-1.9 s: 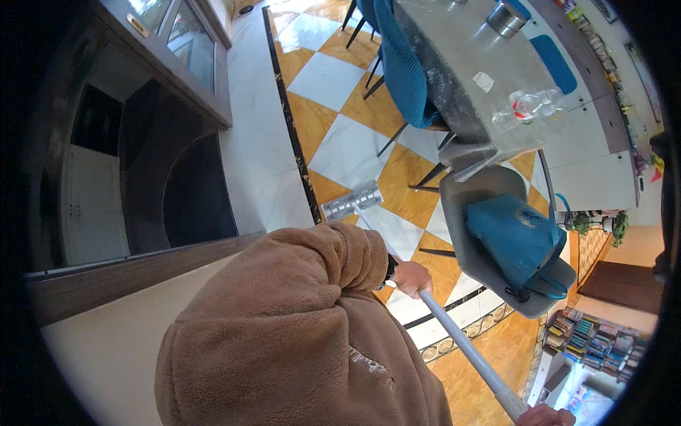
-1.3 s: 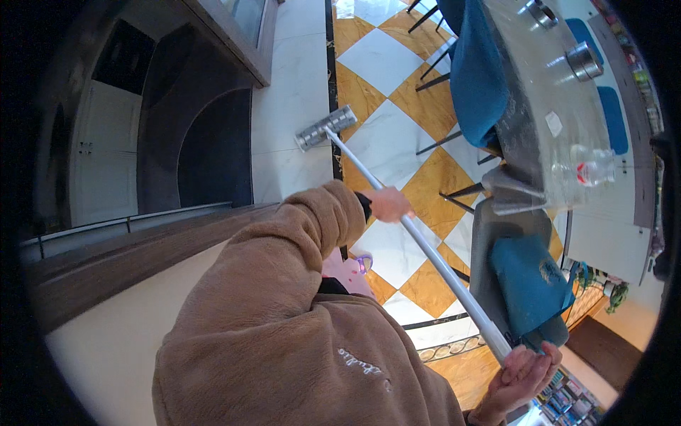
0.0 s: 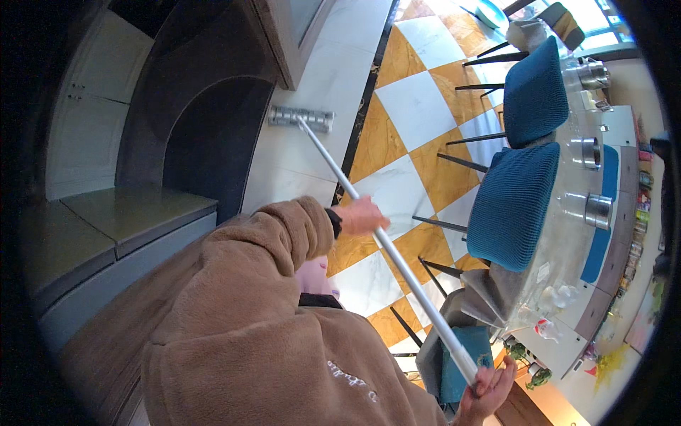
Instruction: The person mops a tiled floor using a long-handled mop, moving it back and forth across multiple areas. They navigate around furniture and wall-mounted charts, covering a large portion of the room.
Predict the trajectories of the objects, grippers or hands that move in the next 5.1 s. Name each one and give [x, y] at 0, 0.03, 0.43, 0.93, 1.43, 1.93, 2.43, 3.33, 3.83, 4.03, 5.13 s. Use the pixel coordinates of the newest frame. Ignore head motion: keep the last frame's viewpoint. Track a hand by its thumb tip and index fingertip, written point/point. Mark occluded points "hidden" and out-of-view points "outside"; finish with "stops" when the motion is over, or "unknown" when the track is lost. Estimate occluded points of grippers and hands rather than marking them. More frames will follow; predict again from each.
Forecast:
long-handled flat mop: [382, 236] [378, 227] [356, 210] [375, 327] [412, 386] [360, 323] [327, 327] [390, 396] [387, 352] [394, 322] [367, 370]
left hand: [371, 229]/[374, 230] [368, 220]/[372, 221] [349, 195]/[357, 196] [371, 303]/[376, 302] [408, 365]/[416, 363] [357, 295]/[359, 296] [324, 294]/[328, 295] [375, 366]/[377, 368] [372, 315]/[373, 317] [379, 283]/[380, 287] [358, 348]/[363, 349]
right hand: [515, 371]/[509, 361] [513, 364]/[508, 354] [489, 340]/[481, 334] [491, 415]/[487, 410] outside outside outside outside outside outside/[384, 418] outside

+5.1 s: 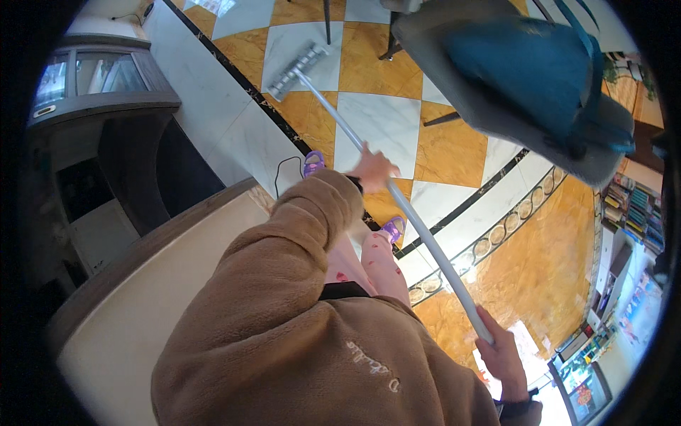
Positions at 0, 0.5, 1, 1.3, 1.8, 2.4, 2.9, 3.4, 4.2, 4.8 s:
long-handled flat mop: [395, 192] [478, 322] [451, 294] [448, 339] [416, 373] [477, 320] [539, 275] [574, 230] [596, 242] [610, 210]
left hand: [381, 182]/[393, 178] [463, 310]/[465, 309] [437, 278]/[436, 281] [435, 325]/[434, 326] [414, 364]/[414, 362] [473, 302]/[472, 300] [531, 261]/[529, 263] [563, 218]/[560, 220] [590, 229]/[590, 229] [603, 204]/[602, 205]
right hand: [479, 344]/[482, 308] outside/[515, 412] [476, 411]/[490, 392] outside outside outside/[435, 425] [514, 386]/[516, 373] [575, 325]/[572, 313] [609, 319]/[605, 312] [625, 286]/[620, 281]

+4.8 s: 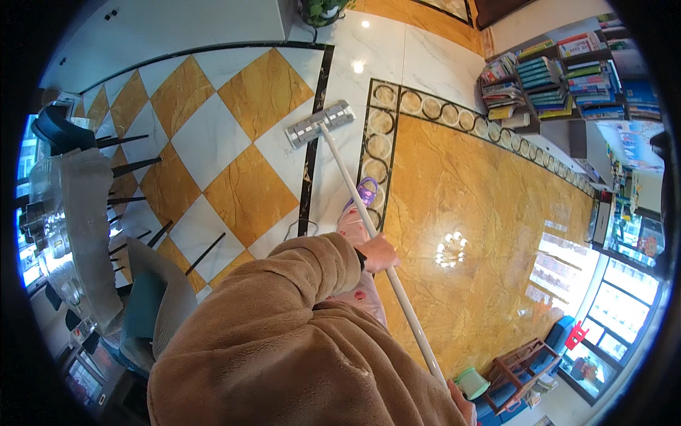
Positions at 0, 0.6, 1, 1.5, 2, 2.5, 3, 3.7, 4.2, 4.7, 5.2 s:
long-handled flat mop: [393, 276] [450, 156] [519, 140] [476, 38] outside outside [205, 2] outside outside [121, 24] [87, 47]
left hand: [385, 265]/[384, 267] [430, 158]/[432, 160] [504, 143]/[504, 145] [469, 56]/[470, 57] [391, 17]/[396, 15] [307, 14]/[311, 13] [209, 21]/[207, 11] outside outside [144, 33]/[146, 28] [106, 52]/[108, 48]
right hand: [438, 403]/[449, 380] [547, 271]/[546, 242] [609, 248]/[607, 230] [635, 73]/[615, 45] unknown

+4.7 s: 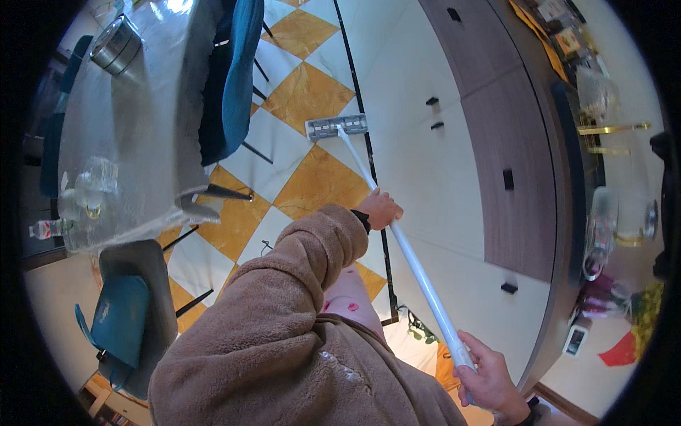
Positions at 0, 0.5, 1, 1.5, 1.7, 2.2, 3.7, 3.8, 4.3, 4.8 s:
long-handled flat mop: [398, 231] [379, 79] [358, 14] outside outside outside outside outside outside outside
left hand: [386, 218]/[393, 220] [369, 98]/[377, 100] [351, 42]/[360, 44] outside outside outside outside outside outside outside
right hand: [462, 369]/[459, 336] [467, 119]/[453, 116] outside/[406, 4] outside outside outside outside outside outside outside

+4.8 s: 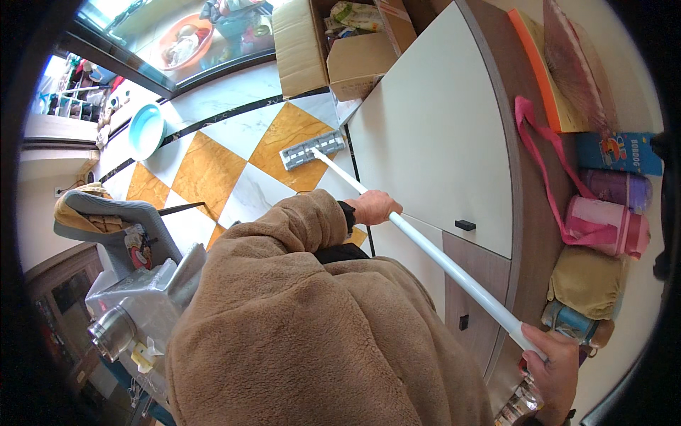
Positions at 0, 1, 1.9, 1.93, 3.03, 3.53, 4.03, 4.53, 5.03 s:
long-handled flat mop: [399, 220] [388, 215] [314, 95] [305, 94] [331, 155] [272, 143] [206, 114] [199, 119] [300, 91]
left hand: [388, 217]/[392, 217] [379, 207]/[381, 210] [330, 103]/[337, 99] [325, 100]/[332, 96] [348, 156]/[353, 152] [302, 141]/[303, 138] [240, 122]/[240, 118] [230, 131]/[232, 129] [326, 116]/[331, 112]
right hand: [529, 356]/[528, 331] [506, 353]/[503, 327] [486, 130]/[452, 100] [478, 105]/[440, 80] [554, 250]/[507, 213] [478, 180]/[414, 135] [275, 10]/[246, 10] [258, 39]/[239, 35] [465, 3]/outside

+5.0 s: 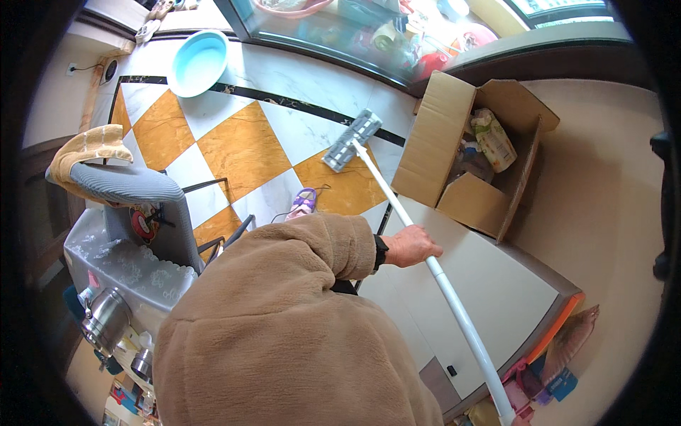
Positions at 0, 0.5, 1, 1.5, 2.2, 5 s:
long-handled flat mop: [435, 267] [448, 274] [431, 269] [425, 250] [420, 240] [311, 94]
left hand: [423, 256]/[429, 256] [439, 263]/[445, 266] [424, 262]/[424, 263] [418, 240]/[420, 241] [410, 230]/[419, 234] [330, 129]/[318, 128]
right hand: outside/[521, 415] outside/[510, 420] outside/[482, 406] [444, 425]/[462, 404] outside/[485, 408] unknown

